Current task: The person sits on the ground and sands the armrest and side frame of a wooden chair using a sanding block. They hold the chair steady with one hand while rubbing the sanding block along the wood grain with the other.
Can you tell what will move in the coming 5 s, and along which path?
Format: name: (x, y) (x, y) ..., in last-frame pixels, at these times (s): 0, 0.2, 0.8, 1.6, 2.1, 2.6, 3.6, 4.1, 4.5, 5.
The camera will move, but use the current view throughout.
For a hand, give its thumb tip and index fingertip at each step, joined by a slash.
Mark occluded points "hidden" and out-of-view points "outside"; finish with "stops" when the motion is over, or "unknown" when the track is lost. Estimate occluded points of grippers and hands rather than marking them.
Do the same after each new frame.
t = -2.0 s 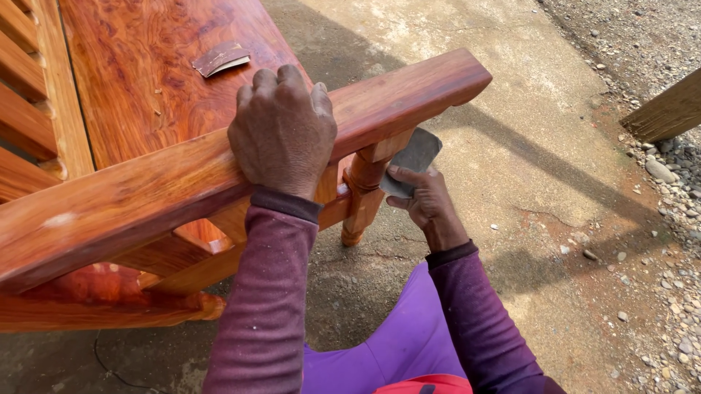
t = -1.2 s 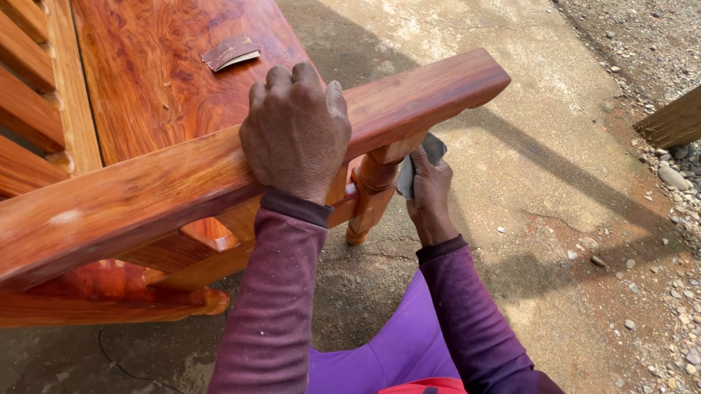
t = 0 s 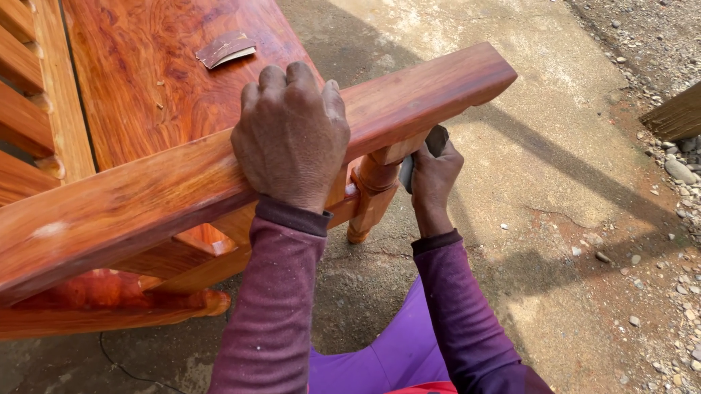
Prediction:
folded dark gray sandpaper: (426, 149) (421, 158) (425, 134) (412, 151) (415, 143) (418, 136) (422, 138) (423, 138) (400, 145) (413, 146)
left hand: (334, 87)/(300, 84) (335, 89)/(303, 86) (330, 87)/(315, 90) (335, 79)/(322, 88) (333, 84)/(322, 91) (340, 84)/(328, 92) unknown
right hand: (418, 128)/(420, 120) (416, 106)/(417, 99) (411, 122)/(405, 122) (428, 131)/(419, 135) (396, 111)/(395, 111) (401, 125)/(396, 124) (375, 103)/(374, 98) (416, 128)/(415, 110) (394, 125)/(397, 113) (398, 122)/(402, 100)

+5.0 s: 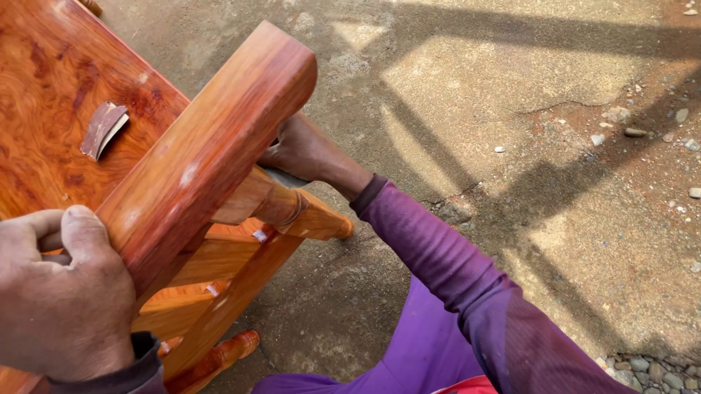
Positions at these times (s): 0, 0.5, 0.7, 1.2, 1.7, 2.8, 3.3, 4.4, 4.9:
folded dark gray sandpaper: (278, 166) (294, 271) (336, 288) (325, 295) (251, 300) (244, 248) (247, 246) (261, 232) (251, 242)
left hand: (72, 238)/(73, 240) (35, 240)/(34, 260) (209, 320)/(205, 312) (313, 320)/(325, 305) (216, 292)/(223, 270) (195, 241)/(200, 231) (200, 237)/(210, 231) (216, 223)/(218, 211) (203, 227)/(205, 213)
right hand: (239, 154)/(236, 122) (279, 252)/(293, 246) (321, 275)/(330, 270) (323, 297)/(330, 280) (195, 220)/(211, 191) (116, 112)/(147, 94) (114, 109)/(145, 93) (132, 104)/(165, 89) (122, 104)/(158, 91)

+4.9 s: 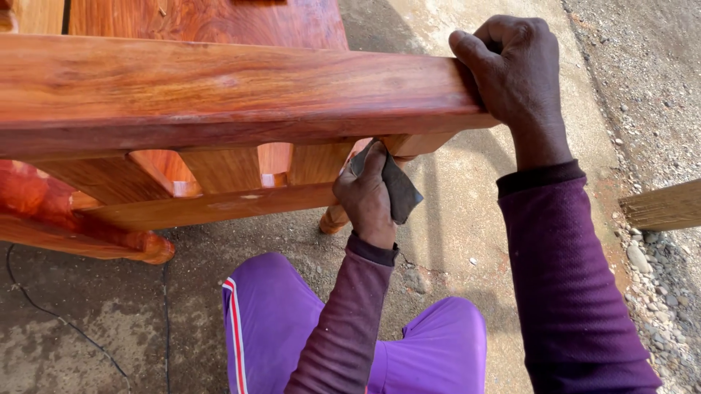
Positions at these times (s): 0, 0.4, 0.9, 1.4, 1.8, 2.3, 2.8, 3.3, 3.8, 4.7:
folded dark gray sandpaper: (392, 183) (399, 178) (411, 180) (387, 215) (429, 230) (437, 196) (437, 187) (448, 186) (452, 176) (439, 172)
left hand: (375, 142)/(376, 133) (376, 141)/(378, 148) (390, 153)/(386, 156) (406, 208)/(393, 210) (408, 247)/(389, 247) (283, 59)/(256, 43) (266, 54)/(222, 53) (272, 54)/(219, 41) (266, 60)/(216, 33) (269, 67)/(209, 34)
right hand: (463, 37)/(475, 51) (462, 37)/(472, 50) (466, 34)/(476, 44) (499, 212)/(484, 228) (426, 250)/(398, 239) (425, 187)/(429, 185) (421, 174)/(423, 178) (430, 165)/(432, 172) (427, 160)/(433, 168) (425, 158)/(428, 164)

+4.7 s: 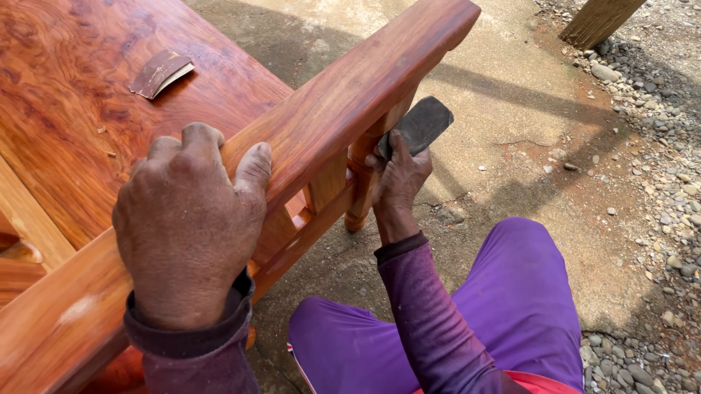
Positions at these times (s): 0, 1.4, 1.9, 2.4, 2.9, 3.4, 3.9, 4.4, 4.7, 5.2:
folded dark gray sandpaper: (416, 128) (423, 118) (423, 115) (427, 108) (426, 104) (422, 90) (425, 94) (410, 96) (402, 97) (386, 92)
left hand: (264, 154)/(209, 163) (261, 161)/(205, 167) (265, 160)/(208, 165) (265, 156)/(212, 156) (265, 154)/(213, 155) (265, 154)/(215, 157) (267, 145)/(222, 163) (262, 137)/(231, 163) (238, 136)/(219, 161) (186, 143)/(183, 170)
right hand: (399, 125)/(403, 128) (403, 126)/(403, 133) (403, 121)/(402, 124) (405, 117)/(403, 117) (404, 110)/(402, 112) (402, 107)/(402, 106) (405, 103)/(403, 102) (393, 86)/(383, 93) (391, 91)/(383, 97) (379, 89)/(368, 89)

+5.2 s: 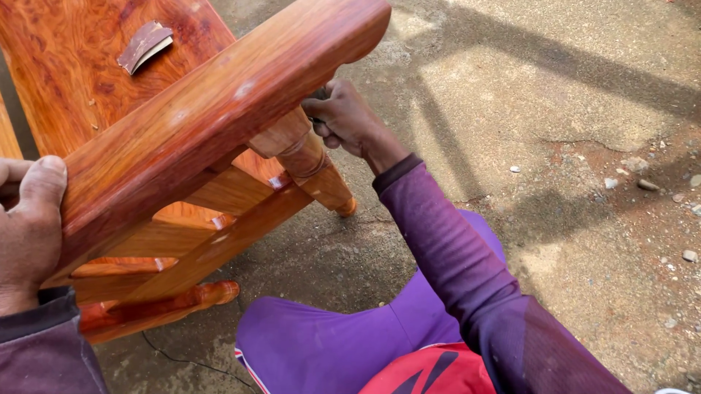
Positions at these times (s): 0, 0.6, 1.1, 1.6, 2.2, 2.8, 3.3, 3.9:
folded dark gray sandpaper: (321, 96) (339, 109) (366, 134) (390, 188) (409, 219) (354, 244) (319, 244) (289, 186)
left hand: (50, 169)/(57, 189) (76, 168)/(70, 188) (86, 183)/(74, 202) (146, 253)/(163, 252) (291, 183)/(274, 163) (319, 244)/(328, 240) (302, 252)/(299, 225) (303, 195)/(271, 174)
right hand: (305, 95)/(301, 91) (316, 99)/(316, 103) (338, 153)/(341, 152) (364, 201)/(368, 201) (394, 229)/(393, 231) (358, 252)/(363, 237) (333, 246)/(341, 237) (243, 65)/(263, 50)

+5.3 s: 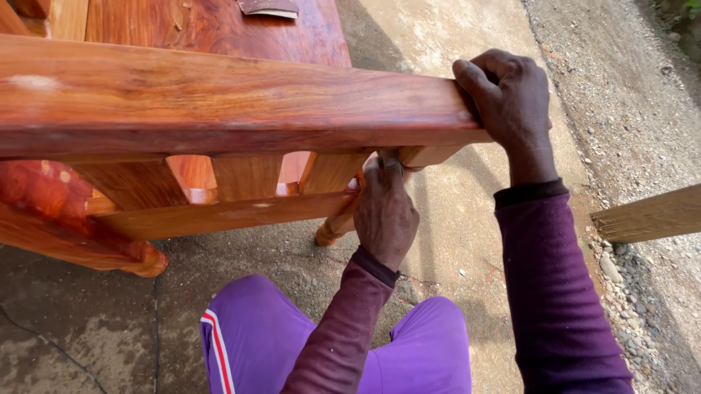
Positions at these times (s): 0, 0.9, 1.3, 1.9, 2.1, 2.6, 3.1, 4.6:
folded dark gray sandpaper: hidden (392, 179) (401, 223) (373, 168) (386, 169) (371, 170) (369, 173) (388, 165)
left hand: (396, 190)/(384, 146) (401, 184)/(391, 146) (406, 232)/(399, 196) (370, 176)/(377, 159) (390, 171)/(380, 155) (383, 164)/(379, 158) (381, 161)/(379, 153) (409, 172)/(398, 152)

